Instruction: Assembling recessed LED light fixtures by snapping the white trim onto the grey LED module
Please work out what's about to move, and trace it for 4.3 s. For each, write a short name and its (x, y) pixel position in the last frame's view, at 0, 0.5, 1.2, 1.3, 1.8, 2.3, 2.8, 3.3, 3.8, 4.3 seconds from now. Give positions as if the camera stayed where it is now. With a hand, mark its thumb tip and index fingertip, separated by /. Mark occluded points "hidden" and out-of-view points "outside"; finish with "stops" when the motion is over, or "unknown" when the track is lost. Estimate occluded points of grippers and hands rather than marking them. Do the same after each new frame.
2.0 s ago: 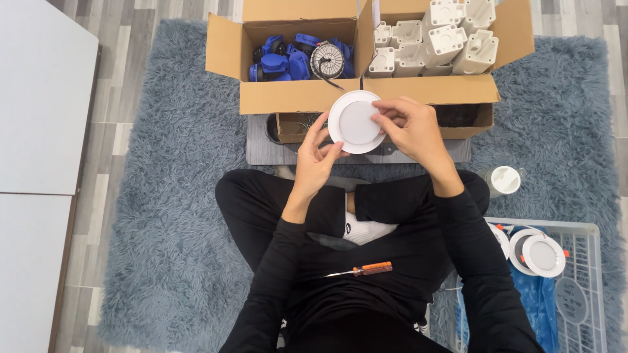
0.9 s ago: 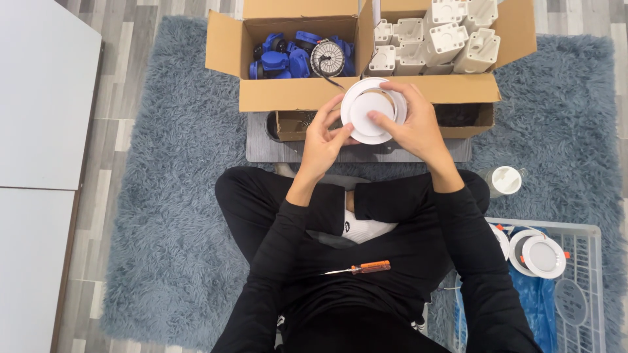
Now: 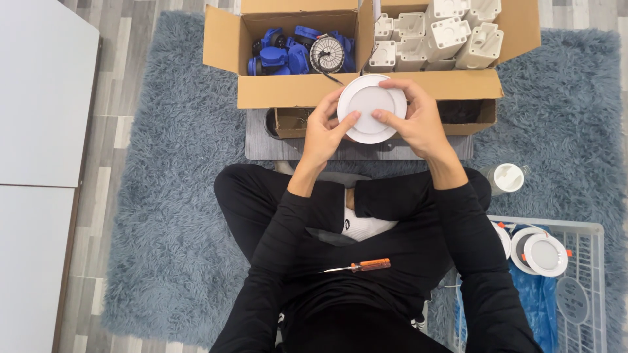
white round trim with diffuser: (372, 109) (370, 111) (372, 93) (373, 92) (372, 97) (373, 99) (373, 97) (374, 94) (376, 92) (387, 99)
grey finned LED module: (327, 55) (327, 55) (327, 55) (327, 55) (326, 51) (328, 52) (324, 46) (312, 32) (298, 154) (319, 179)
left hand: (358, 113)/(346, 86) (357, 113)/(347, 89) (361, 94)/(353, 69) (355, 85)/(347, 61) (338, 65)/(325, 37) (339, 65)/(330, 35) (327, 63)/(325, 31) (326, 55)/(302, 9) (283, 160)/(295, 127) (300, 170)/(324, 154)
right hand: (372, 113)/(381, 81) (369, 117)/(379, 82) (380, 87)/(379, 71) (384, 86)/(382, 71) (370, 98)/(381, 74) (375, 98)/(379, 85) (361, 114)/(375, 92) (366, 108)/(373, 91) (364, 108)/(379, 81) (377, 104)/(399, 72)

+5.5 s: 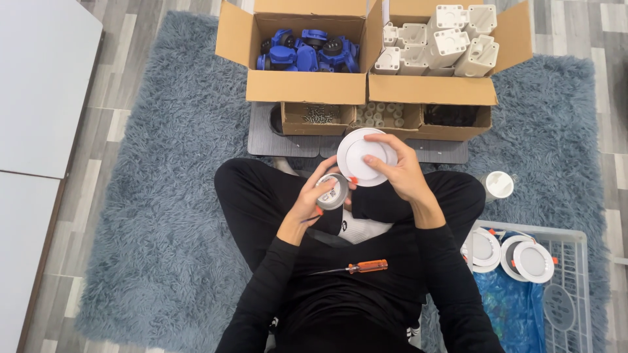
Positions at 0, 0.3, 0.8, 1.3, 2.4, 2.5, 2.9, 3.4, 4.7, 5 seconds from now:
white round trim with diffuser: (366, 157) (365, 161) (364, 172) (362, 183) (366, 177) (365, 176) (358, 167) (361, 108) (364, 91) (364, 91)
grey finned LED module: (331, 191) (331, 195) (331, 206) (332, 213) (336, 200) (335, 198) (330, 191) (325, 143) (329, 130) (348, 107)
left hand: (333, 182)/(340, 157) (336, 186)/(341, 163) (341, 197)/(337, 161) (348, 209)/(354, 186) (350, 203)/(357, 180) (350, 204)/(355, 179) (345, 198)/(349, 168) (340, 139)/(337, 108) (332, 130)/(326, 106) (338, 108)/(334, 85)
right hand: (360, 162)/(365, 136) (360, 166)/(364, 142) (363, 174)/(360, 157) (357, 180)/(359, 156) (363, 175)/(372, 155) (362, 175)/(372, 155) (360, 165)/(367, 138) (374, 96)/(374, 79) (335, 153)/(335, 120) (358, 119)/(361, 94)

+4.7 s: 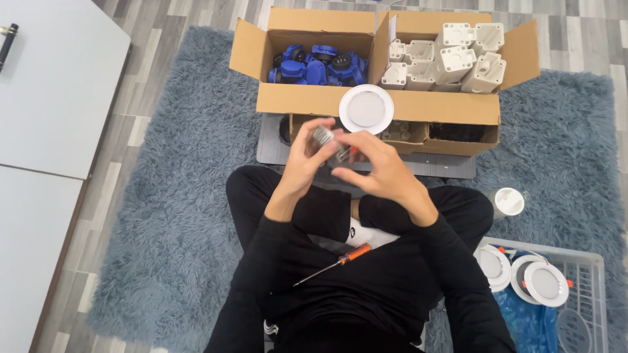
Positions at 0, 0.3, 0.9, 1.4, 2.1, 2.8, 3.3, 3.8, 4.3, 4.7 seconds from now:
white round trim with diffuser: (366, 110) (366, 110) (366, 110) (366, 110) (366, 110) (366, 115) (377, 165) (333, 222) (341, 220) (354, 216)
grey finned LED module: (331, 145) (350, 124) (364, 101) (362, 108) (362, 113) (366, 117) (359, 161) (326, 217) (336, 220) (345, 217)
left hand: (334, 145)/(329, 121) (340, 125)/(337, 102) (348, 100)/(348, 82) (349, 109)/(349, 97) (350, 114)/(349, 104) (366, 139)/(373, 98) (365, 186)/(366, 136) (335, 243)/(331, 193) (346, 251)/(341, 200) (356, 246)/(351, 195)
right hand: (335, 168)/(336, 136) (359, 135)/(363, 111) (381, 102)/(380, 83) (370, 114)/(374, 96) (369, 119)/(374, 102) (367, 123)/(373, 107) (371, 180)/(383, 140) (321, 253)/(333, 179) (335, 252)/(346, 179) (351, 250)/(362, 181)

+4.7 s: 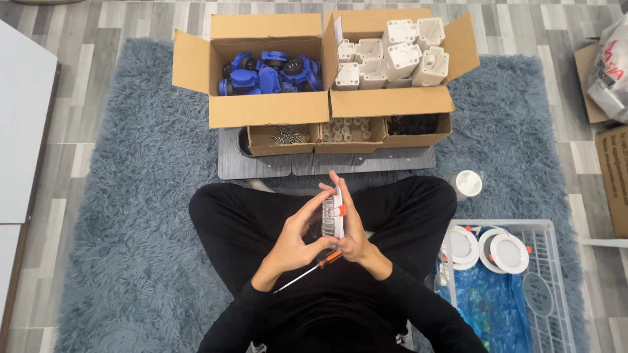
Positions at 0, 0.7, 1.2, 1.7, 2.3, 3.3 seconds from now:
white round trim with diffuser: (339, 213) (341, 213) (450, 210) (530, 255) (494, 259) (473, 250)
left hand: (343, 242)/(331, 192) (339, 231)/(333, 194) (356, 254)/(360, 232) (354, 315)/(376, 307) (365, 336)/(413, 349) outside/(394, 347)
right hand: (339, 247)/(339, 176) (354, 210)/(342, 193) (458, 221)/(464, 213) (537, 270)/(540, 264) (503, 270)/(506, 264) (398, 195)/(402, 191)

